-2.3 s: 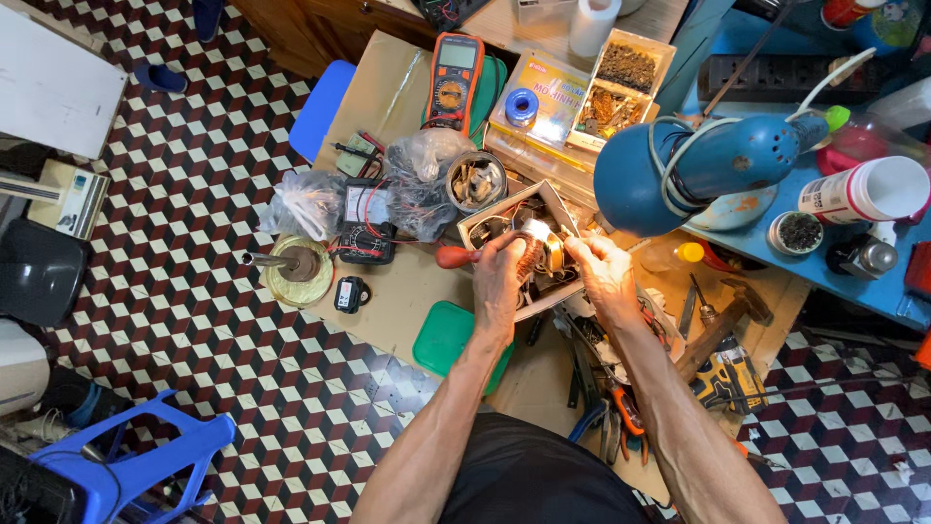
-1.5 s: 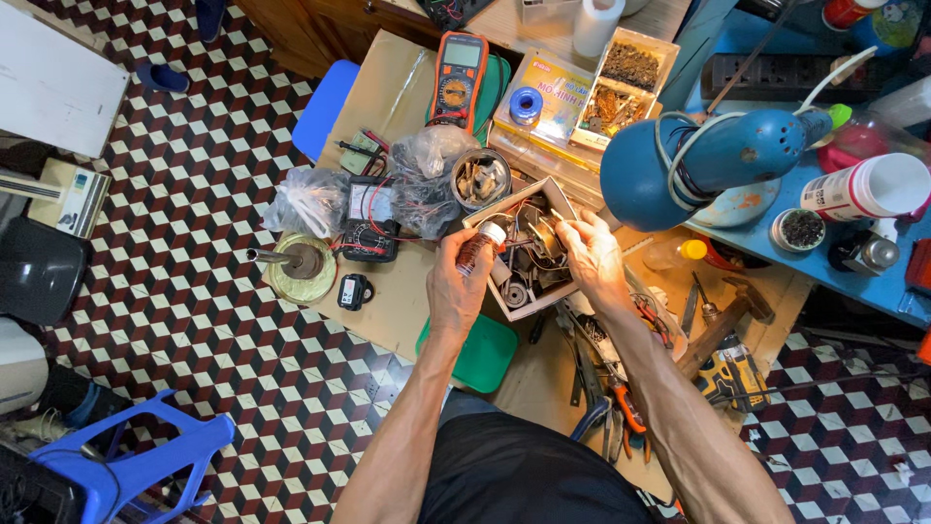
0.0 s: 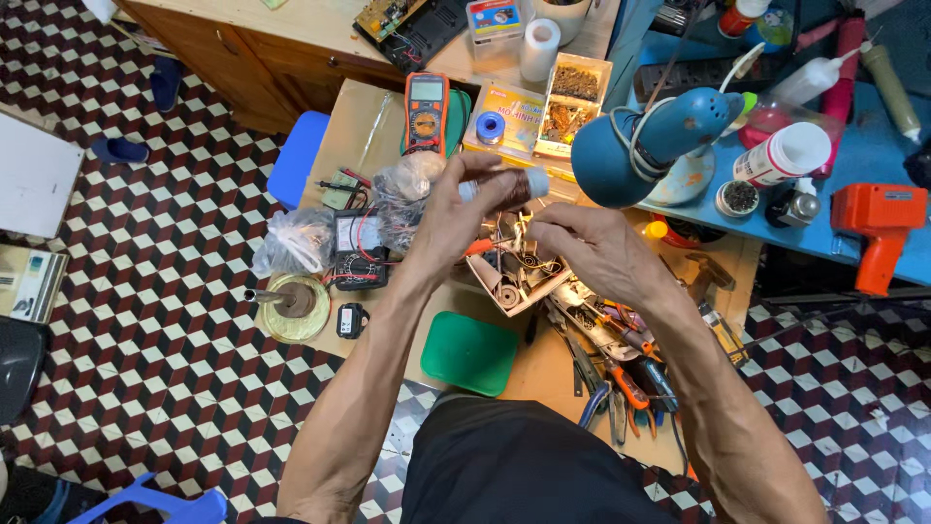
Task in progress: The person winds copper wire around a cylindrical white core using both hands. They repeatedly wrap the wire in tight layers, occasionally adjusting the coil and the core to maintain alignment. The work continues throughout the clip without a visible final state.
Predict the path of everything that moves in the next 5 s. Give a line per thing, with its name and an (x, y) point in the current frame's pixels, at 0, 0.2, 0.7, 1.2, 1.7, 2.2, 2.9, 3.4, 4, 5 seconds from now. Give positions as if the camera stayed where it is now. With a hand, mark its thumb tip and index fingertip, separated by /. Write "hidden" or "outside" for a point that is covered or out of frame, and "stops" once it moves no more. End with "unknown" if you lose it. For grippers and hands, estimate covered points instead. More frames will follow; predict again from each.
white cylindrical core wound with copper wire: (503, 188) (525, 180) (479, 161) (498, 204) (512, 259) (494, 275) (509, 254) (516, 274) (524, 266) (531, 306)
small bobbin of copper wire: (524, 233) (524, 233) (524, 233) (524, 233) (524, 233) (524, 233) (524, 233) (524, 233) (524, 233) (536, 260)
left hand: (513, 182)/(502, 162) (512, 169)/(516, 146) (472, 168)/(476, 142) (481, 217)/(487, 182) (506, 265)/(506, 231) (511, 281)/(505, 251) (497, 266)/(500, 241) (505, 285)/(505, 261) (518, 278)/(511, 255) (533, 308)/(523, 290)
right hand: (545, 228)/(540, 232) (548, 209)/(534, 205) (522, 217)/(523, 224) (530, 202)/(524, 200) (533, 214)/(526, 202) (539, 238)/(536, 239) (525, 264)/(520, 258) (530, 268)/(525, 261) (537, 265)/(523, 251) (549, 271)/(538, 245)

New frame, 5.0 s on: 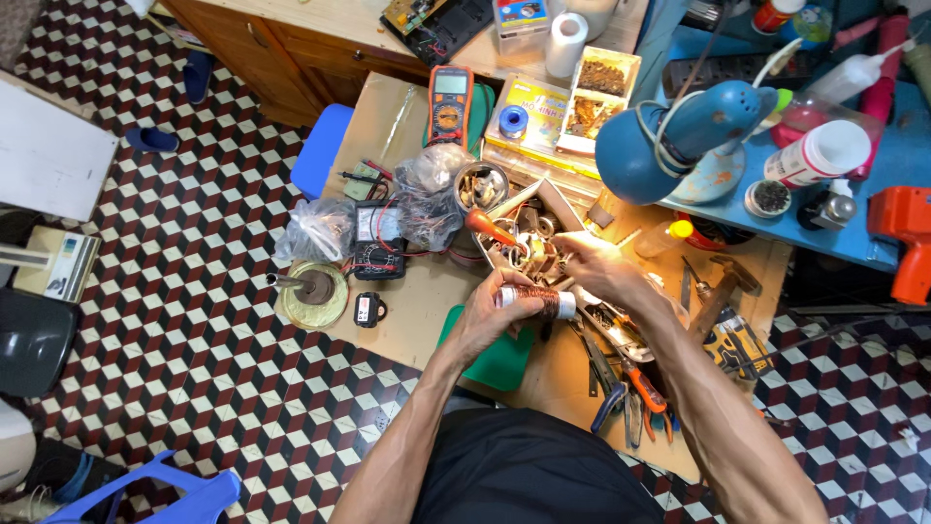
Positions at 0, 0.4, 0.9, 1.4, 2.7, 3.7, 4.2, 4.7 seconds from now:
white cylindrical core wound with copper wire: (537, 301) (531, 311) (530, 317) (527, 311) (561, 348) (603, 318) (640, 328) (625, 311)
orange-handled screwdriver: (512, 242) (504, 238) (489, 238) (499, 259) (499, 259) (477, 247) (474, 258) (502, 256)
small bobbin of copper wire: (543, 255) (538, 247) (533, 239) (528, 230) (535, 242) (521, 236) (520, 245) (520, 245)
left hand: (538, 303)/(529, 285) (532, 315)/(523, 298) (527, 324)/(517, 302) (529, 316)/(516, 295) (555, 328)/(564, 328) (534, 249)/(519, 219) (493, 214)/(491, 203) (584, 301)/(581, 292)
right hand: (555, 268)/(545, 241) (518, 275)/(514, 234) (524, 254)/(497, 223) (566, 271)/(544, 223) (582, 324)/(579, 323) (611, 299)/(610, 297) (661, 306)/(647, 304) (636, 287)/(635, 284)

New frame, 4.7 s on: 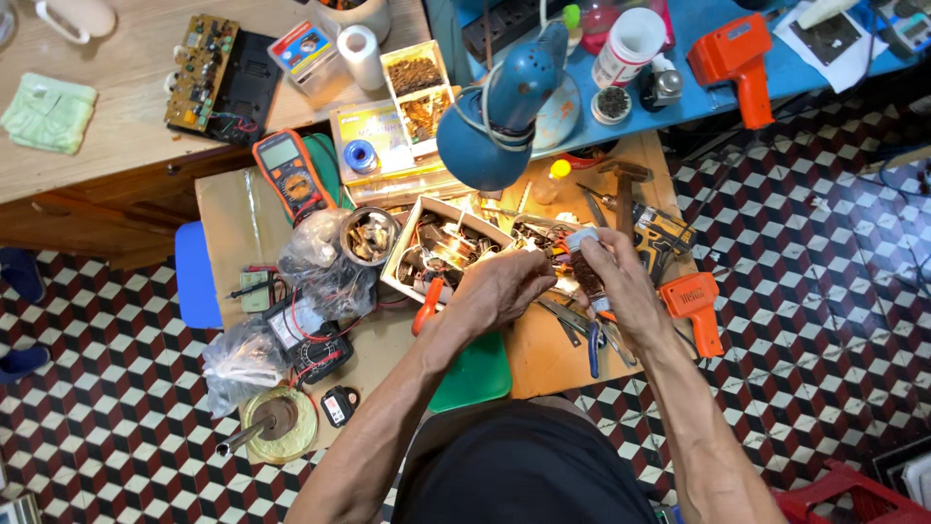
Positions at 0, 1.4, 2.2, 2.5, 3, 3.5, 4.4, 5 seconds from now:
white cylindrical core wound with copper wire: (591, 269) (544, 257) (520, 276) (506, 267) (507, 291) (497, 295) (549, 342) (565, 351)
left hand: (551, 282)/(544, 274) (523, 278)/(516, 269) (487, 285)/(499, 275) (500, 264)/(499, 259) (534, 293)/(494, 275) (494, 294)/(490, 276) (557, 347)/(537, 335) (575, 351)/(553, 337)
right hand: (588, 247)/(583, 237) (536, 256)/(542, 237) (537, 262)/(518, 260) (521, 285)/(507, 255) (545, 276)/(511, 264) (531, 301)/(514, 290) (528, 278)/(520, 270) (532, 269)/(527, 262)

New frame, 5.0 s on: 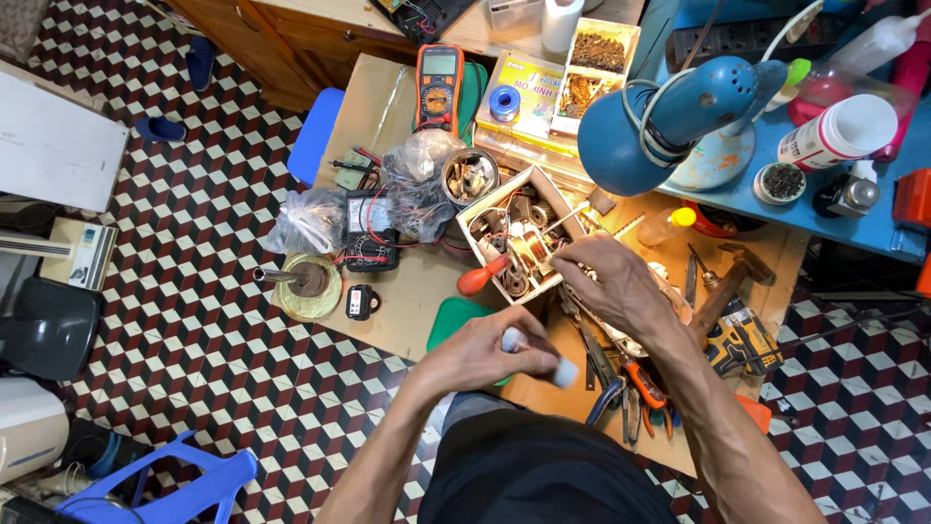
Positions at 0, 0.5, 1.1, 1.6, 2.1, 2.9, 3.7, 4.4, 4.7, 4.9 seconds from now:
white cylindrical core wound with copper wire: (538, 357) (533, 347) (553, 341) (535, 306) (530, 301) (522, 308) (528, 294) (526, 334) (510, 279) (510, 315)
left hand: (546, 362)/(536, 340) (534, 354)/(527, 332) (550, 350)/(551, 329) (529, 311)/(535, 294) (529, 309)/(525, 289) (538, 311)/(520, 287) (529, 304)/(521, 287) (544, 336)/(528, 308) (486, 276)/(497, 266) (521, 314)/(504, 299)
right hand: (557, 271)/(558, 263) (547, 279)/(544, 270) (555, 274)/(549, 270) (543, 283)/(538, 279) (541, 300)/(534, 290) (544, 281)/(548, 282) (537, 283)/(528, 274) (553, 272)/(557, 274) (534, 289)/(533, 286) (544, 279)/(545, 281)

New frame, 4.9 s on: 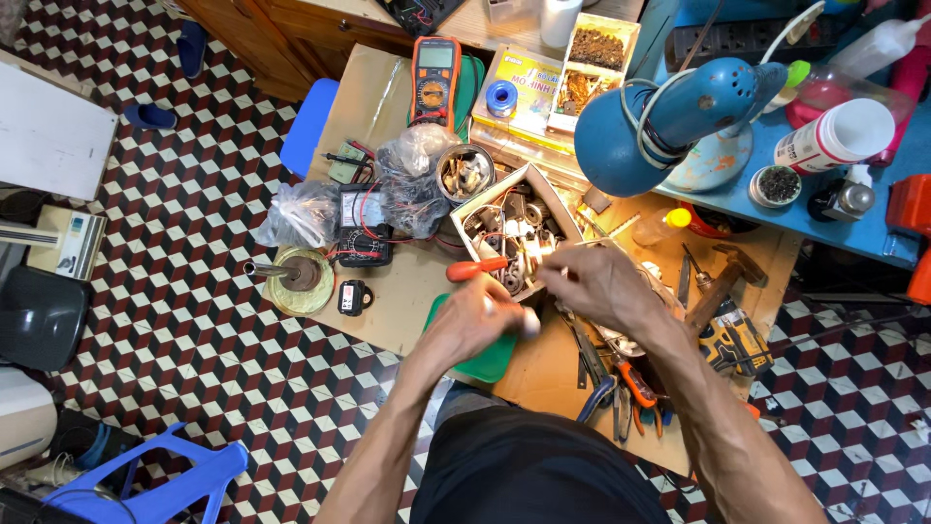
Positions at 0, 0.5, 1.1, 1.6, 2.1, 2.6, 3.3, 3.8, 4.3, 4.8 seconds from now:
white cylindrical core wound with copper wire: (511, 313) (504, 297) (502, 269) (495, 279) (500, 266) (538, 290) (530, 307) (515, 242) (519, 217) (511, 212)
small bobbin of copper wire: (531, 255) (531, 255) (531, 255) (531, 255) (531, 255) hidden hidden hidden hidden (544, 231)
left hand: (521, 312)/(504, 296) (518, 288)/(493, 276) (503, 261)/(499, 256) (500, 270)/(496, 264) (505, 265)/(485, 246) (524, 281)/(542, 272) (535, 315)/(535, 295) (500, 228)/(511, 222) (500, 207)/(512, 207) (488, 201)/(503, 200)
right hand: (546, 278)/(546, 279) (540, 297)/(543, 299) (543, 311)/(541, 311) (540, 321)/(540, 320) (532, 310)/(527, 301) (548, 293)/(534, 276) (543, 293)/(539, 286) (542, 251)/(542, 256) (544, 240)/(536, 235) (549, 258)/(548, 226)

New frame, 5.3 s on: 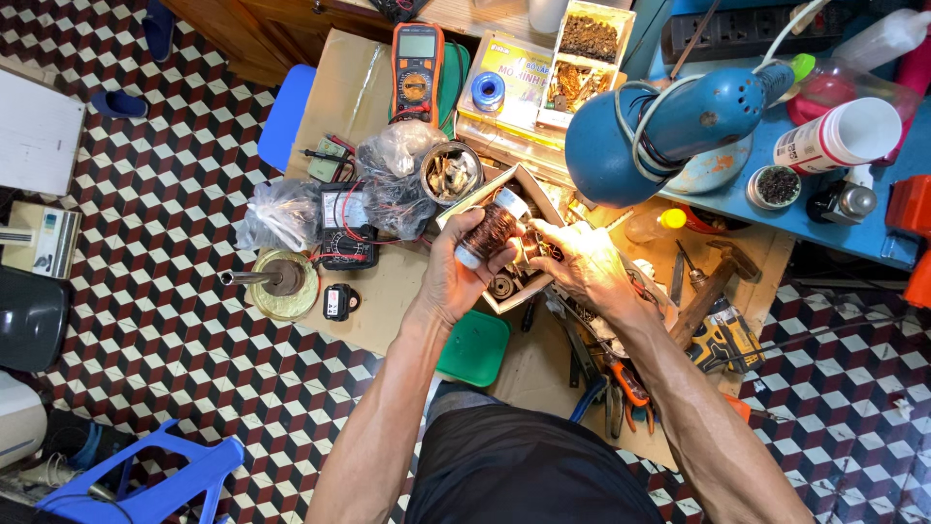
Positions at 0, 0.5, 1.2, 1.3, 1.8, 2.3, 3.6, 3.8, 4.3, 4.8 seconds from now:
white cylindrical core wound with copper wire: (490, 229) (494, 251) (494, 274) (485, 271) (481, 272) (471, 263) (494, 279) (474, 246) (505, 285) (512, 305)
small bobbin of copper wire: (534, 240) (531, 252) (527, 274) (527, 274) (527, 274) (527, 274) hidden hidden hidden hidden
left hand: (474, 212)/(497, 213) (477, 234)/(513, 227) (500, 268)/(488, 259) (480, 264)/(482, 252) (486, 263)/(478, 253) (481, 255)/(471, 247) (507, 269)/(488, 258) (449, 231)/(462, 234) (496, 275)/(494, 275) (507, 297)/(503, 288)
right hand: (533, 264)/(530, 222) (527, 267)/(527, 236) (538, 330)/(531, 324) (531, 322)/(526, 314) (533, 304)/(530, 297) (515, 315)/(518, 310) (531, 275)/(528, 274) (519, 281)/(516, 277) (522, 262)/(519, 261) (527, 268)/(526, 264)

